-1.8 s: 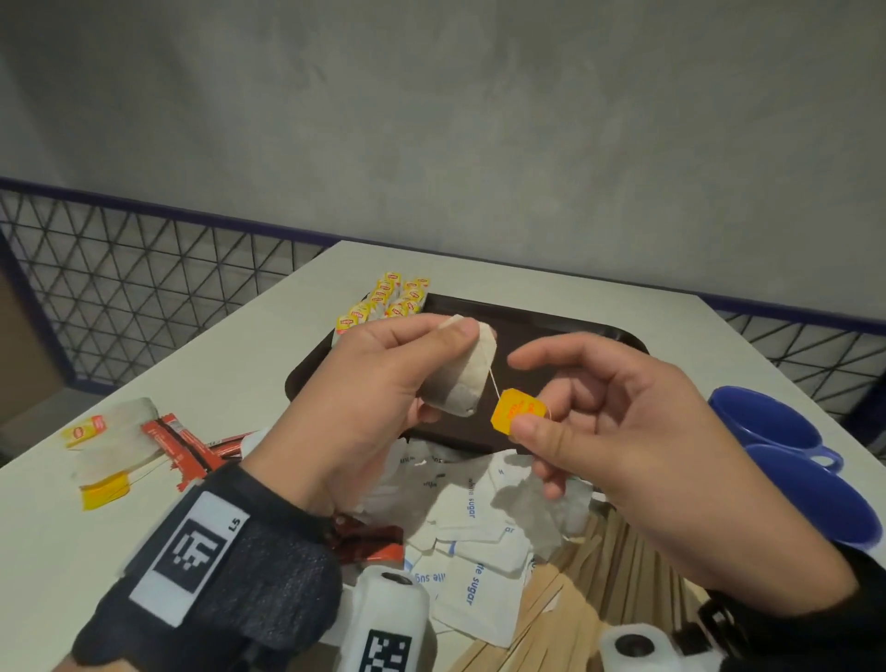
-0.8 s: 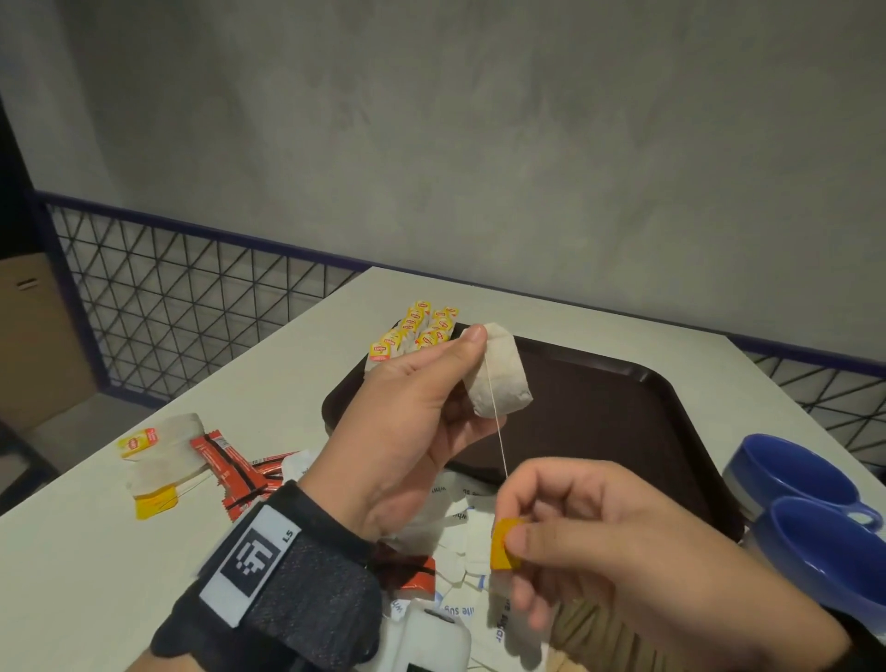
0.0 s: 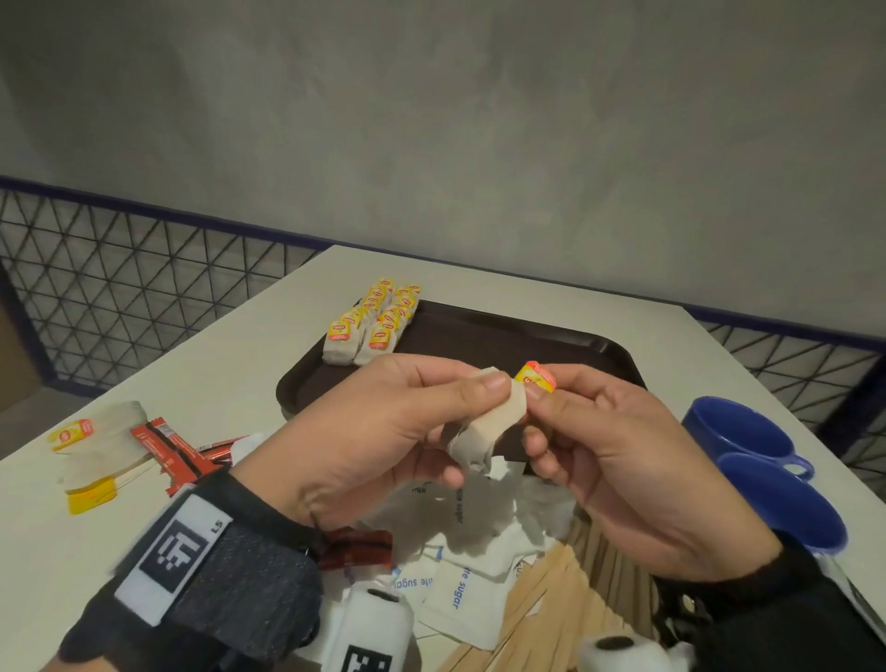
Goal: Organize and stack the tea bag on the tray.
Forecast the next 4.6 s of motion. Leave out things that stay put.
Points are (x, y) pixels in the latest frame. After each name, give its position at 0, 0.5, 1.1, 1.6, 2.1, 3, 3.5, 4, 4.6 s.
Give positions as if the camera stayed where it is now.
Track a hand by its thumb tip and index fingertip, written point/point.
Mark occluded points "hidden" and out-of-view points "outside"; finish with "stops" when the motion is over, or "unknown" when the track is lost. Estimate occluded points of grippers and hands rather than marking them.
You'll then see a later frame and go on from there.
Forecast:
tea bag with yellow tag: (489, 423) (493, 420) (486, 451) (492, 450) (501, 418) (510, 421) (484, 428) (360, 416) (336, 357)
left hand: (505, 379)/(526, 410) (505, 397)/(512, 384) (534, 418)/(520, 379) (517, 421)/(517, 378) (496, 443)/(505, 377) (512, 437)/(515, 431) (493, 442)/(491, 435) (178, 539)/(194, 500) (130, 629)/(123, 624)
right hand: (529, 394)/(505, 379) (547, 387)/(512, 359) (525, 427)/(493, 392) (523, 403)/(506, 394) (539, 399)/(514, 406) (529, 388)/(529, 401) (499, 415)/(481, 411) (367, 413)/(384, 411) (346, 359)/(340, 342)

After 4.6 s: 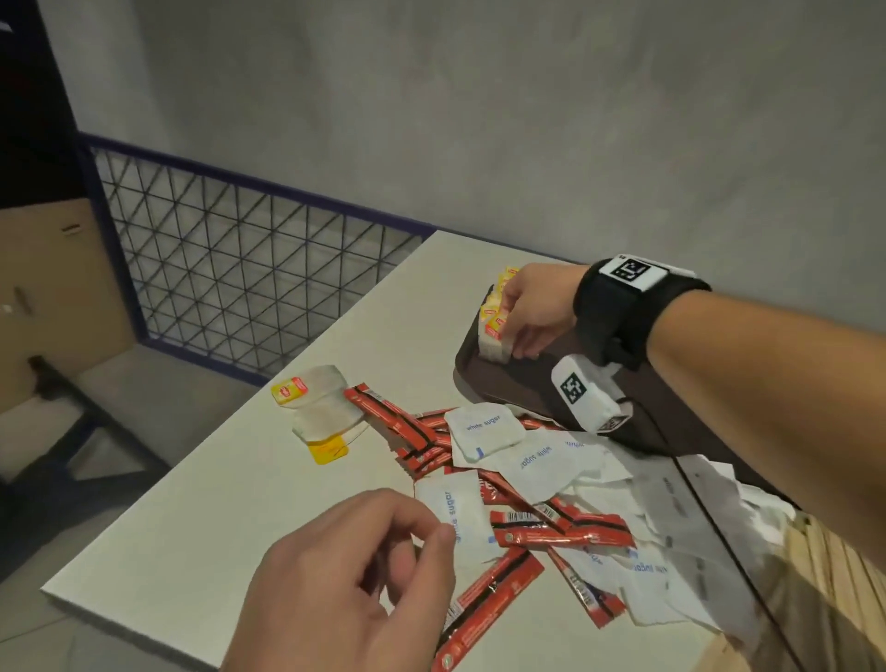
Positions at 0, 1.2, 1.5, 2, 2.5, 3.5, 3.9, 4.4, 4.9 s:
tea bag with yellow tag: hidden hidden hidden (492, 410) (486, 420) (735, 346) (634, 591) (661, 622) (626, 604)
left hand: (460, 576)/(447, 571) (428, 528)/(437, 550) (429, 519)/(433, 544) (417, 530)/(421, 546) (415, 531)/(418, 551) (580, 536)/(570, 529) (604, 595)/(597, 562) (668, 653)/(619, 602) (634, 618)/(637, 601)
right hand: (511, 344)/(506, 327) (563, 380)/(552, 394) (557, 422)/(538, 414) (519, 414)/(519, 416) (513, 411)/(516, 429) (745, 326)/(775, 330) (619, 554)/(614, 556) (718, 511)/(723, 533) (647, 502)/(663, 519)

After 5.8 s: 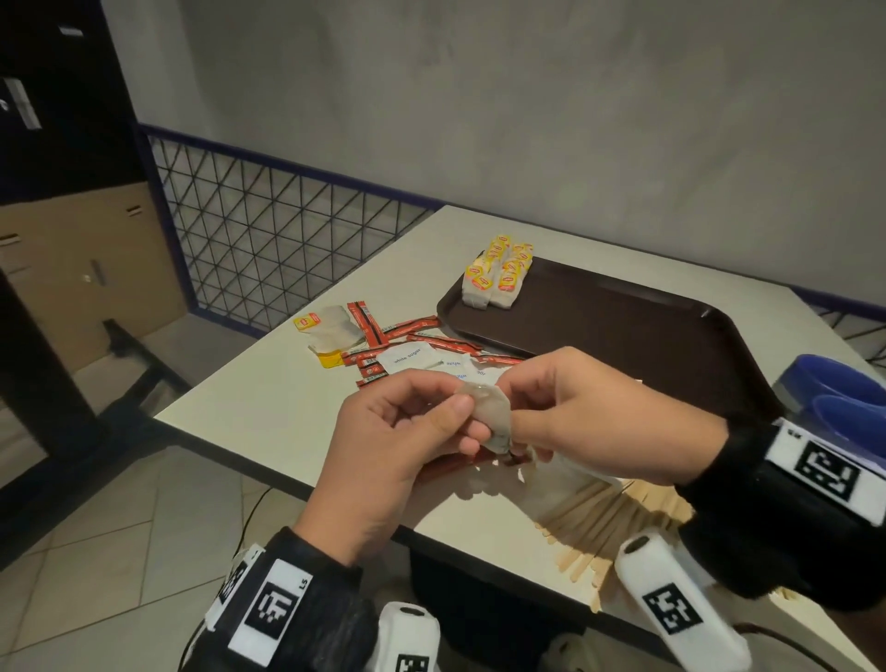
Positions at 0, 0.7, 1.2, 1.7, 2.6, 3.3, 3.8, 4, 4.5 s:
tea bag with yellow tag: (487, 414) (465, 364) (463, 376) (446, 372) (435, 398) (489, 425) (480, 418) (481, 420) (485, 423)
left hand: (463, 405)/(471, 395) (452, 383)/(452, 359) (456, 396)/(449, 349) (453, 375)/(443, 367) (465, 389)/(467, 417) (488, 437)/(466, 408) (495, 420)/(480, 411) (491, 419)/(485, 407) (491, 425)/(489, 417)
right hand: (490, 422)/(493, 439) (482, 394)/(480, 416) (519, 387)/(503, 389) (493, 439)/(484, 415) (582, 518)/(522, 427) (520, 421)/(516, 430) (534, 419)/(515, 403) (520, 425)/(506, 404) (503, 416)/(509, 419)

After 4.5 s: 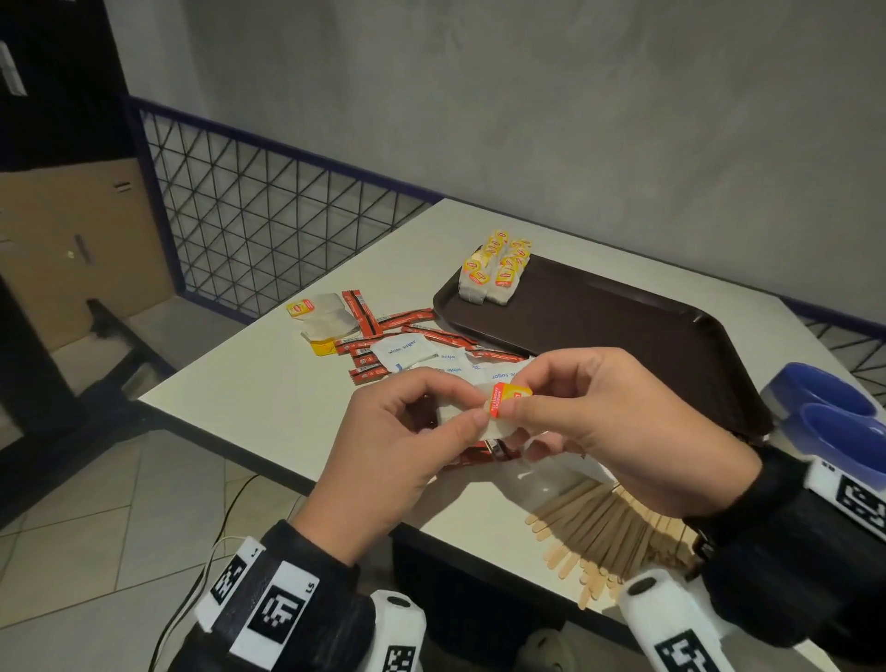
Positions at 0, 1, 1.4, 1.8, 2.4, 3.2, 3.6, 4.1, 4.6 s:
tea bag with yellow tag: (480, 417) (494, 418) (471, 423) (499, 313) (502, 293) (491, 292) hidden hidden hidden
tea bag with yellow tag: (316, 303) (316, 303) (316, 303) (316, 303) (316, 303) (316, 303) (316, 303) (309, 311) (302, 319)
left hand: (485, 420)/(485, 411) (486, 417)/(488, 417) (470, 396)/(444, 370) (368, 352)/(368, 349) (372, 373)/(371, 349) (371, 366)/(376, 355) (359, 369)/(357, 374) (350, 367)/(350, 375) (347, 366)/(347, 375)
right hand: (499, 410)/(504, 414) (497, 415)/(497, 403) (469, 395)/(477, 389) (506, 303)/(518, 296) (500, 289)/(507, 278) (478, 280)/(489, 268) (378, 287)/(385, 284) (295, 327)/(296, 312) (301, 332)/(302, 317)

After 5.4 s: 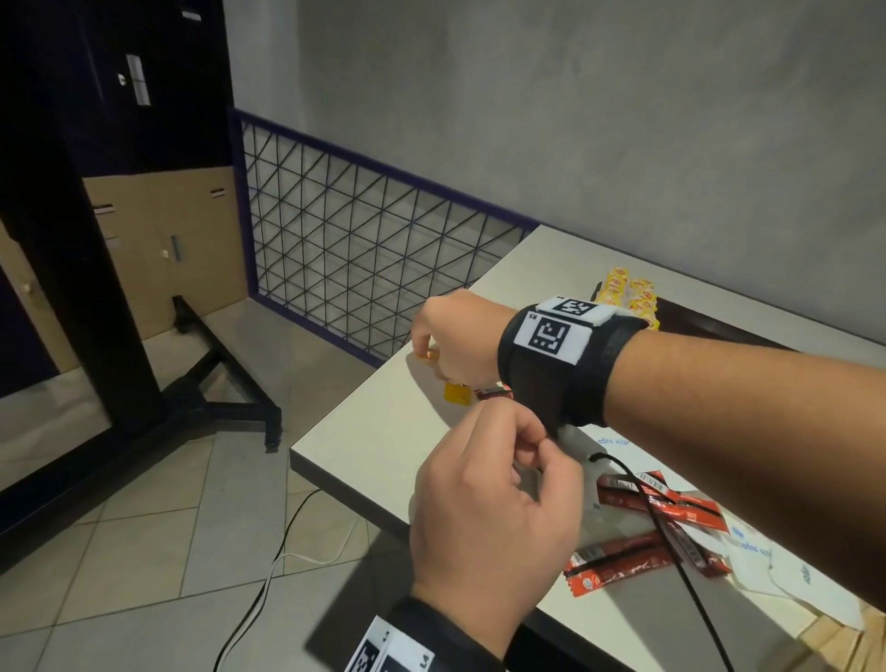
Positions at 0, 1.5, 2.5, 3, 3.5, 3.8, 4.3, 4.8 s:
tea bag with yellow tag: hidden (770, 536) (766, 562) (775, 549) (765, 530) (778, 547) (789, 561) (780, 548)
tea bag with yellow tag: (435, 359) (749, 529) (758, 544) (754, 542) (747, 530) (729, 526) (707, 514) (677, 498)
left hand: (549, 448)/(544, 457) (840, 559)/(805, 538) (872, 586)/(808, 511) (855, 563)/(824, 534) (853, 548)/(819, 533) (818, 527)/(792, 518) (766, 499)/(784, 511) (747, 488)/(744, 483)
right hand: (444, 354)/(431, 357) outside/(816, 533) (858, 564)/(823, 563) (824, 601)/(827, 627) outside outside outside outside

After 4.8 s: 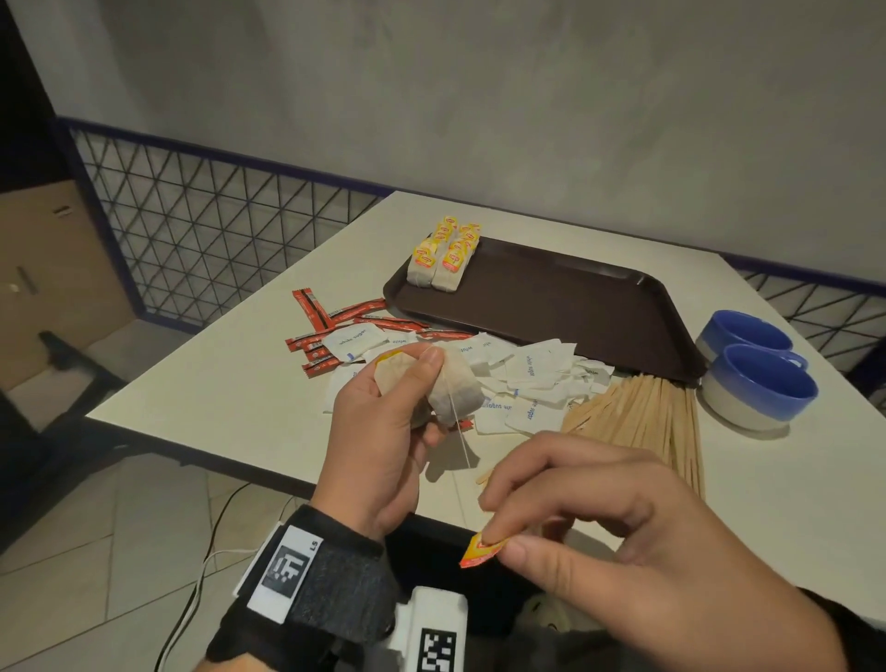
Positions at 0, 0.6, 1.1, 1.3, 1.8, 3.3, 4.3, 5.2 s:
tea bag with yellow tag: (454, 388) (452, 393) (483, 426) (483, 429) (486, 436) (518, 401) stops
tea bag with yellow tag: (395, 374) (395, 375) (433, 394) (436, 395) (440, 399) (405, 383) (463, 414) (441, 400)
left hand: (438, 354)/(435, 351) (439, 355)/(440, 353) (497, 386)/(480, 369) (491, 387)/(479, 363) (498, 401)/(486, 369) (439, 365)/(455, 354) (510, 414)/(516, 416) (514, 419)/(494, 378)
right hand: (503, 550)/(489, 549) (498, 421)/(486, 396) (486, 396)/(478, 386) (495, 394)/(488, 392) (505, 385)/(505, 377) (524, 390)/(523, 390) (510, 402)/(512, 390) (505, 391)/(518, 349)

